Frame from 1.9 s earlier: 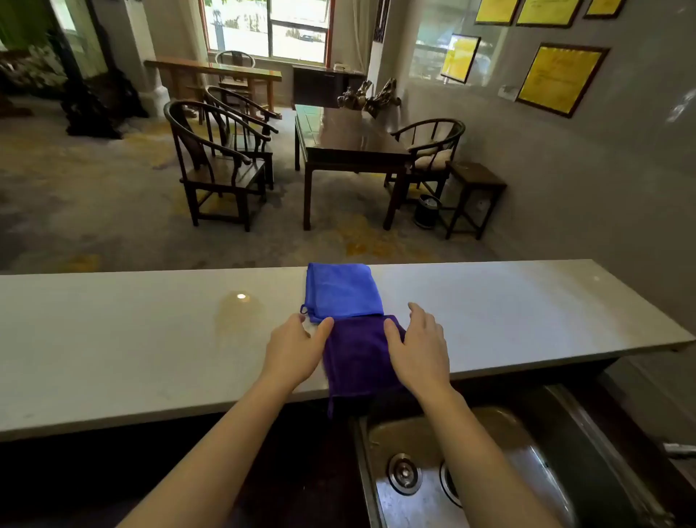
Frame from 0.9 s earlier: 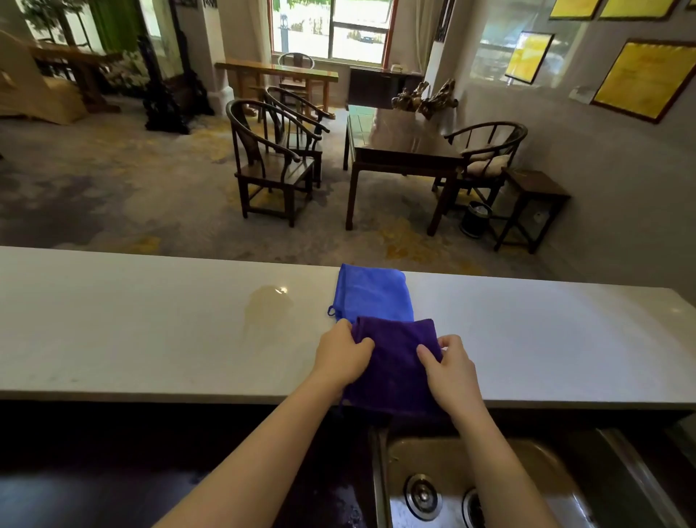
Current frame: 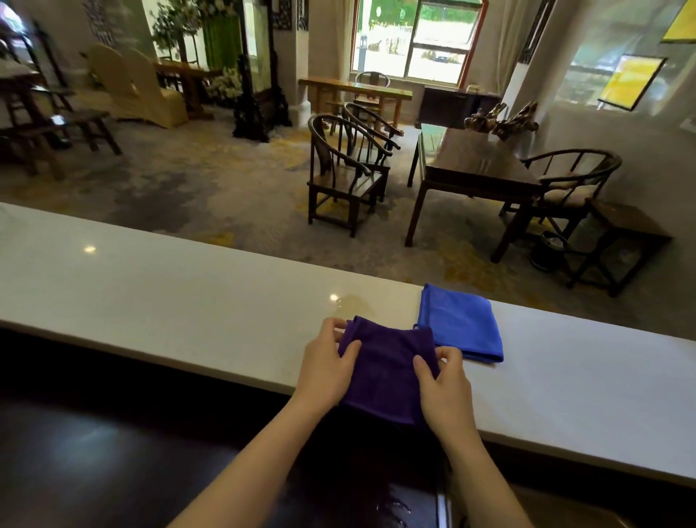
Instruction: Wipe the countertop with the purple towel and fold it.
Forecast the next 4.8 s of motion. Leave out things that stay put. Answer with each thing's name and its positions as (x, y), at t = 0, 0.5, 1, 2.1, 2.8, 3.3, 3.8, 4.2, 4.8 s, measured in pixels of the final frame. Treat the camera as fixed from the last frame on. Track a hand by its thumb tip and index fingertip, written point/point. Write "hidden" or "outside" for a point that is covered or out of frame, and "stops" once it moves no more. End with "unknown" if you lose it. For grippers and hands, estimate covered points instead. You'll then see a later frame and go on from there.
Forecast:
purple towel: (386, 368) (374, 373) (361, 369) (296, 357) (260, 341) (276, 308) (314, 299) (361, 305) (393, 317)
left hand: (360, 335)/(353, 322) (353, 351)/(348, 326) (310, 355)/(305, 330) (240, 419)/(249, 375) (235, 414)/(242, 365) (233, 427)/(246, 376) (238, 413)/(249, 375) (249, 407)/(249, 377) (246, 403)/(250, 373)
right hand: (417, 352)/(425, 349) (404, 361)/(412, 354) (362, 367)/(385, 349) (267, 342)/(268, 344) (227, 337)/(231, 321) (247, 298)/(256, 287) (288, 286)/(299, 279) (338, 290)/(347, 286) (372, 301)/(383, 293)

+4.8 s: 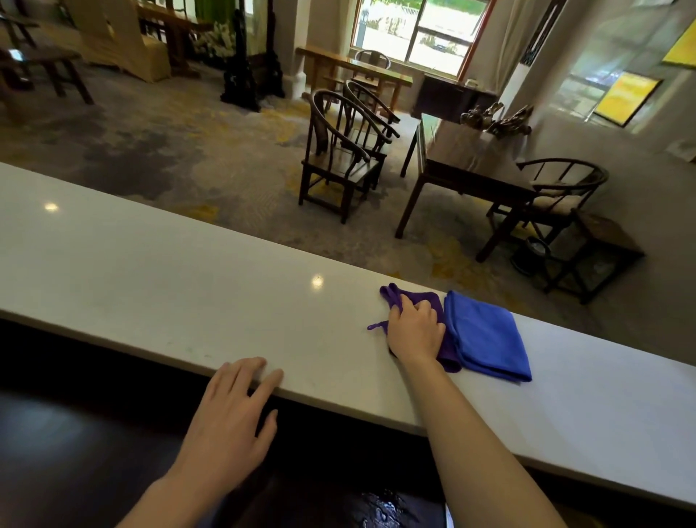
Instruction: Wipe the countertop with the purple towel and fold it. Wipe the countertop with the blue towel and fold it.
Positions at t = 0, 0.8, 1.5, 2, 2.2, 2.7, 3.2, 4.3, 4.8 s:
purple towel: (421, 324) (352, 327) (310, 332) (390, 371) (414, 383) (408, 384) (406, 385) (504, 421) (510, 422)
left hand: (271, 415)/(272, 379) (266, 423)/(273, 374) (260, 420)/(274, 368) (262, 424)/(276, 375) (266, 421)/(274, 375) (384, 357)/(363, 353) (386, 361)/(375, 365) (485, 394)/(467, 370) (473, 323)/(444, 319)
right hand: (397, 305)/(406, 297) (317, 306)/(329, 297) (273, 316)/(285, 306) (358, 347)/(370, 331) (381, 357)/(395, 341) (453, 362)/(462, 360) (433, 367)/(440, 388) (538, 407)/(547, 421) (528, 339)/(534, 344)

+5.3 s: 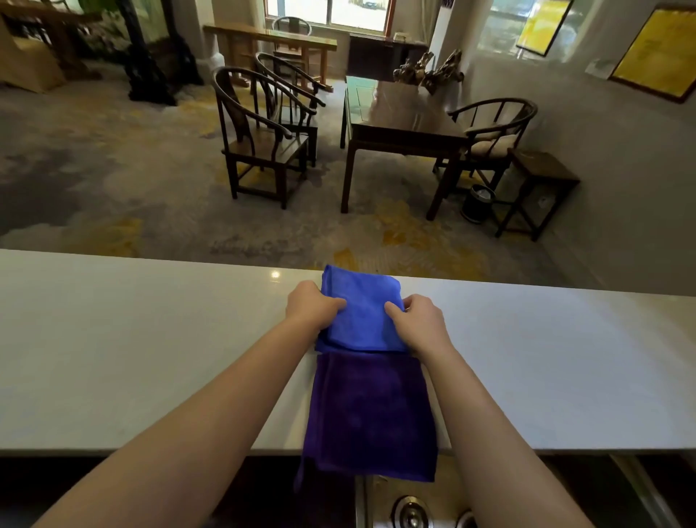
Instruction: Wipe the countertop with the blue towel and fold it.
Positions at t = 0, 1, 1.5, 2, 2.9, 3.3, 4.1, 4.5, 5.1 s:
blue towel: (362, 310) (254, 358) (244, 397) (235, 395) (221, 391) (137, 402) (98, 353) (104, 328) (161, 315)
left hand: (345, 301)/(328, 300) (209, 326)/(206, 316) (206, 400)/(196, 361) (114, 432)/(103, 400) (59, 487)/(59, 435) (44, 494)/(52, 436) (50, 485)/(56, 430) (52, 475)/(60, 431) (60, 475)/(61, 433)
right hand: (390, 303)/(398, 317) (289, 342)/(305, 329) (273, 391)/(294, 369) (190, 400)/(244, 367) (201, 378)/(214, 375) (102, 393)/(118, 382) (60, 341)/(76, 337) (66, 312)/(83, 309) (143, 302)/(157, 300)

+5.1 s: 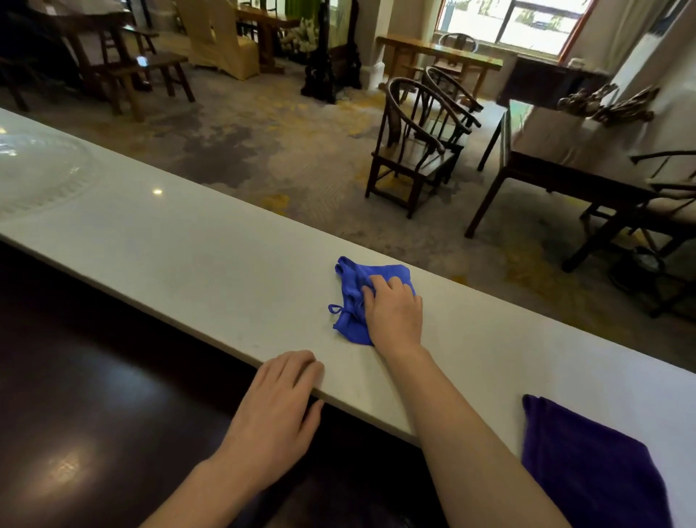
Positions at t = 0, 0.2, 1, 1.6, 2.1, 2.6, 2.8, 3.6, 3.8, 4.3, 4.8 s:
blue towel: (374, 300) (412, 310) (482, 348) (382, 343) (389, 357) (465, 395) (466, 398) (474, 408) (470, 404) (539, 389) (625, 357)
left hand: (317, 410)/(318, 376) (316, 415)/(321, 376) (311, 412)/(313, 377) (308, 418)/(316, 375) (310, 417)/(318, 374) (301, 417)/(315, 381) (309, 407)/(315, 382) (481, 357)/(443, 381) (469, 360)/(450, 364) (512, 336)/(500, 341) (589, 311)/(576, 311)
right hand: (370, 286)/(374, 287) (410, 296)/(414, 295) (475, 330)/(478, 335) (370, 324)/(373, 324) (381, 340)/(386, 335) (463, 380)/(469, 368) (464, 381)/(473, 374) (521, 379)/(529, 394) (516, 378)/(519, 387) (621, 374)/(610, 374) outside

